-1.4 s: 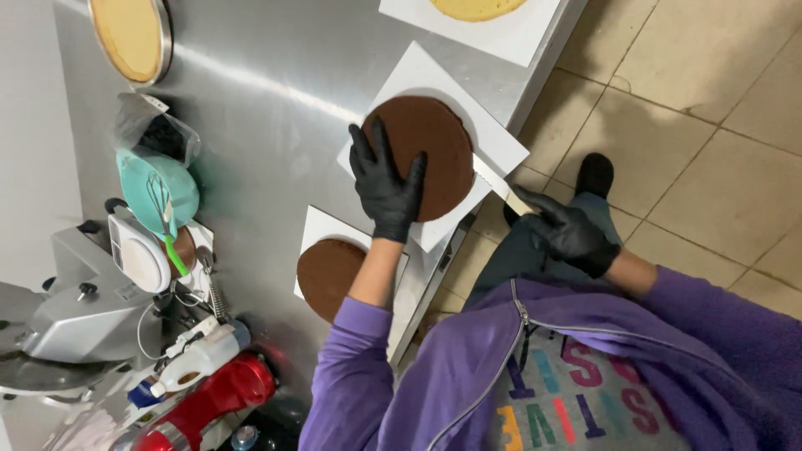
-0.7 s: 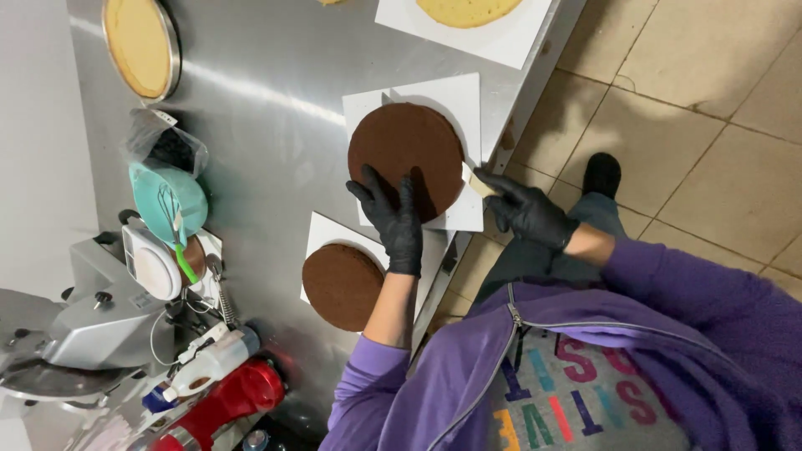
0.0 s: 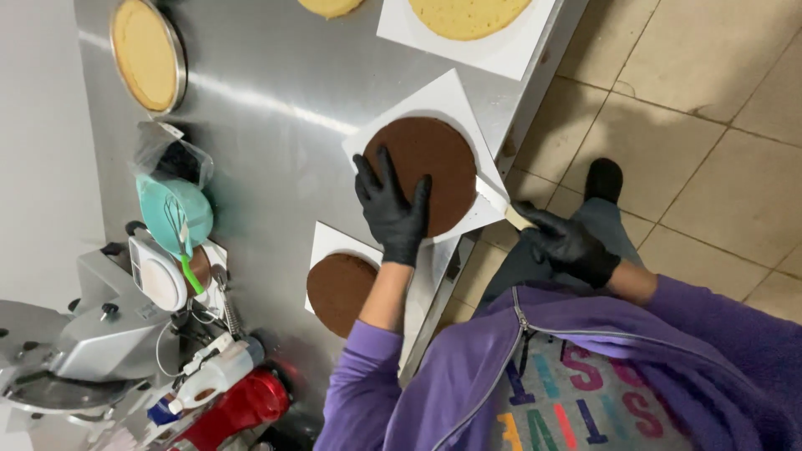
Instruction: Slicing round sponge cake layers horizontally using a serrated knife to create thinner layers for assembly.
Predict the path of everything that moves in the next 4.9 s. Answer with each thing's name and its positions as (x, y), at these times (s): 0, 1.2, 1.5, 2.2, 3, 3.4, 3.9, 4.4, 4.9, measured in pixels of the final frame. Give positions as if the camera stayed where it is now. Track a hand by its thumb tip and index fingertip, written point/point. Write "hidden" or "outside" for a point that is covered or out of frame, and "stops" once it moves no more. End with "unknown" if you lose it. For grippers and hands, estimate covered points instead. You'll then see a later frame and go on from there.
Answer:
serrated knife with cream handle: (487, 192) (460, 213) (462, 218) (440, 233) (311, 240) (251, 209) (253, 220) stops
larger chocolate sponge cake: (419, 177) (414, 167) (416, 169) (411, 173) (385, 187) (383, 183) (397, 169) (393, 174) (379, 173)
left hand: (434, 178)/(390, 142) (424, 173)/(375, 156) (422, 172)/(374, 157) (392, 189)/(358, 174) (306, 237)/(300, 214) (260, 221)/(251, 204) (354, 222)/(334, 195) (363, 224)/(353, 198) (333, 174)/(317, 133)
right hand: (526, 236)/(519, 207) (480, 240)/(470, 210) (491, 251)/(479, 220) (469, 261)/(457, 231) (356, 277)/(348, 252) (423, 149)/(409, 137) (393, 123)/(393, 97) (401, 125)/(396, 85) (426, 140)/(426, 123)

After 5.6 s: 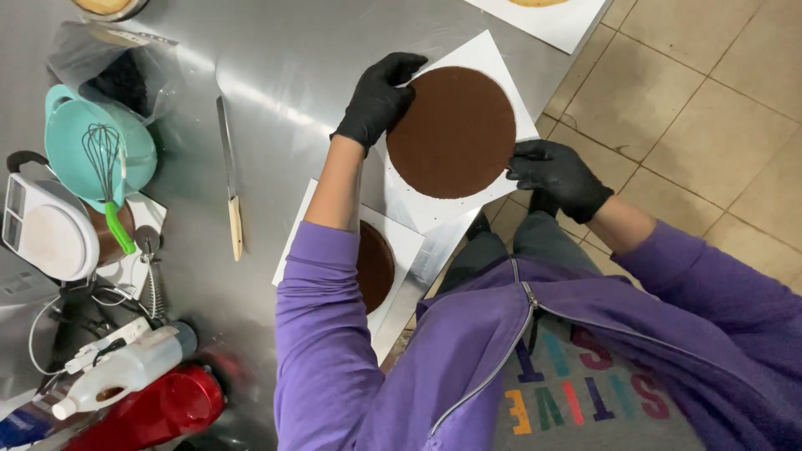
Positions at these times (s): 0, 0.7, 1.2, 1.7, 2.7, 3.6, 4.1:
larger chocolate sponge cake: (451, 132) (450, 131) (451, 129) (453, 132) (442, 115) stops
larger white square cake board: (451, 133) (451, 133) (451, 133) (451, 133) (447, 119) (444, 114) (447, 108)
left hand: (407, 94)/(422, 62) (392, 137)/(382, 104) (401, 127)/(394, 114) (401, 131)/(397, 125) (370, 56)/(384, 77) (370, 110)/(337, 94) (480, 182)/(411, 134)
right hand: (517, 162)/(510, 153) (517, 127)/(515, 101) (509, 115)/(501, 98) (511, 117)/(503, 98) (493, 206)/(488, 202) (535, 125)/(527, 129) (520, 76)/(453, 46)

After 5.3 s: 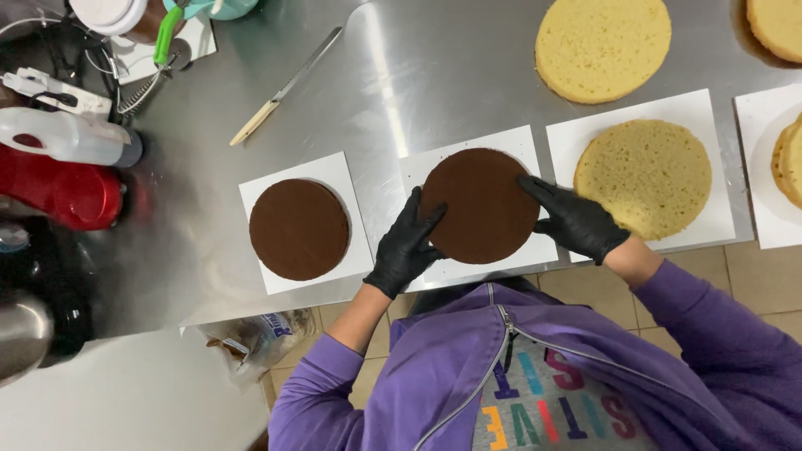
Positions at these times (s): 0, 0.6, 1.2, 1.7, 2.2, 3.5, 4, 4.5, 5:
serrated knife with cream handle: (286, 88) (286, 88) (286, 88) (286, 88) (281, 93) (386, 278) (380, 279) (371, 261) (365, 275)
larger chocolate sponge cake: (479, 205) (466, 218) stops
thin chocolate sponge layer: (479, 204) (459, 100) (453, 74) (445, 76) (445, 76) hidden hidden hidden hidden
smaller chocolate sponge cake: (298, 229) (298, 229) (298, 229) (298, 229) (298, 229) (318, 260) (323, 257) stops
smaller white square cake board: (306, 223) (306, 223) (306, 223) (306, 223) (306, 223) (306, 223) (306, 223) (306, 223) (331, 239)
left hand: (447, 258)/(446, 204) (417, 105)/(412, 111) (391, 117)/(376, 104) (209, 227)/(207, 215) (219, 212)/(224, 199) (335, 279)/(337, 229) (339, 282)/(347, 237) (339, 280)/(347, 235) (342, 275)/(343, 231)
right hand: (537, 228)/(522, 178) (519, 116)/(522, 98) (497, 68)/(512, 73) (404, 163)/(398, 152) (235, 137)/(239, 113) (386, 343)/(397, 314) (382, 338)/(392, 312) (370, 322)/(380, 296) (354, 332)/(368, 307)

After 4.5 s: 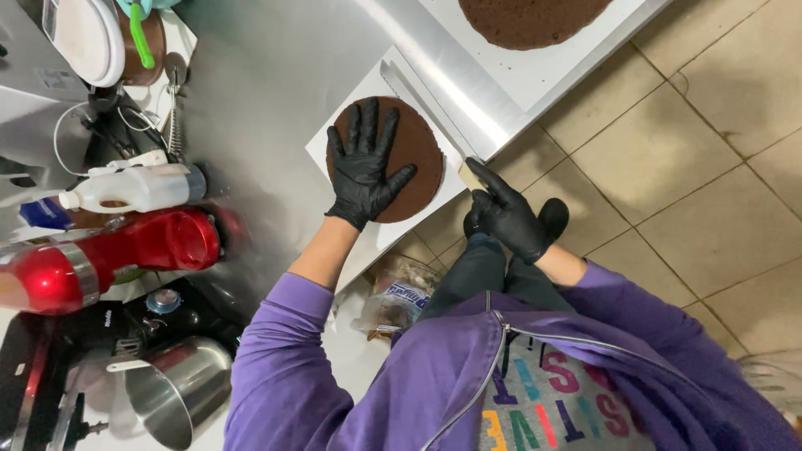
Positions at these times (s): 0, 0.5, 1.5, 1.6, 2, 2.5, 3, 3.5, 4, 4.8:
serrated knife with cream handle: (441, 135) (446, 157) (461, 196) (455, 195) (452, 189) (408, 144) (423, 160) (427, 156) (443, 179) (429, 169)
smaller chocolate sponge cake: (386, 159) (383, 158) (379, 164) (376, 160) (377, 167) (353, 180) (364, 175) (370, 164) (362, 164) (371, 163)
smaller white square cake board: (391, 150) (391, 149) (389, 157) (386, 152) (391, 156) (368, 180) (377, 168) (386, 162) (379, 164) (384, 157)
left hand: (416, 171)/(393, 111) (415, 163)/(386, 108) (394, 148)/(371, 88) (391, 143)/(365, 86) (372, 141)/(329, 110) (361, 192)/(310, 131) (381, 181)/(345, 131) (388, 184)/(339, 144) (390, 186)/(375, 130) (396, 166)/(357, 130)
right hand: (476, 199)/(472, 163) (465, 223)/(466, 188) (483, 257)/(482, 224) (474, 265)/(475, 230) (469, 261)/(470, 228) (433, 196)/(428, 167) (437, 226)/(436, 195) (431, 224)/(434, 191) (464, 235)/(460, 204) (440, 229)/(438, 196)

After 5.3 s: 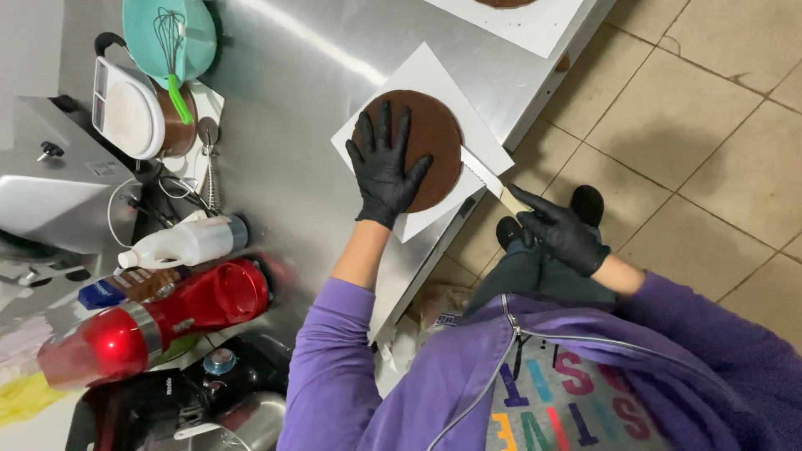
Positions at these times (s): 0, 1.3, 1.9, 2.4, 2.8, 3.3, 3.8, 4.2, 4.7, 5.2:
serrated knife with cream handle: (482, 173) (460, 183) (462, 199) (481, 191) (474, 193) (464, 202) (458, 209) (448, 215) (391, 242) (323, 258)
smaller chocolate sponge cake: (406, 150) (405, 152) (403, 143) (427, 140) stops
smaller white square cake board: (420, 144) (419, 148) (419, 137) (434, 130) stops
left hand: (432, 157)/(405, 110) (370, 165)/(345, 147) (371, 157)/(342, 143) (384, 160)/(347, 137) (394, 142)/(365, 119) (394, 149)/(366, 125) (391, 149)/(360, 124) (385, 150)/(359, 127) (284, 214)/(269, 186) (293, 256)/(288, 237)
right hand: (520, 219)/(513, 186) (476, 218)/(469, 191) (484, 253)/(483, 222) (487, 237)/(490, 203) (486, 224)/(481, 191) (475, 233)/(469, 200) (467, 243)/(461, 212) (461, 254)/(458, 223) (419, 275)/(409, 251) (395, 265)/(385, 247)

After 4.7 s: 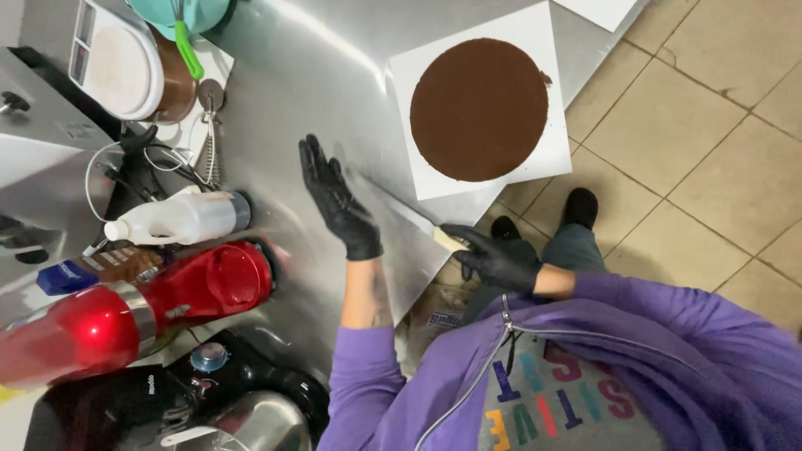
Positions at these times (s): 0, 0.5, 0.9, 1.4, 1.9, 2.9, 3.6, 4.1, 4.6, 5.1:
serrated knife with cream handle: (420, 222) (346, 236) (334, 224) stops
smaller chocolate sponge cake: (479, 109) (479, 109) (474, 105) (448, 100) stops
smaller white square cake board: (481, 104) (481, 104) (474, 103) (447, 98) stops
left hand: (324, 175)/(303, 144) (319, 229)/(312, 208) (389, 173)/(386, 157) (433, 188)/(421, 181) (432, 167)/(427, 157) (399, 65)/(401, 36) (406, 163)/(393, 147) (425, 173)/(416, 160) (435, 176)/(433, 161) (393, 143)/(383, 127)
right hand: (456, 255)/(443, 230) (435, 243)/(424, 222) (579, 59)/(571, 39) (495, 10)/(476, 4) (435, 27)/(425, 24) (524, 118)/(513, 114) (518, 50)/(504, 39) (476, 26)/(464, 19) (464, 19)/(444, 13) (514, 53)/(498, 55)

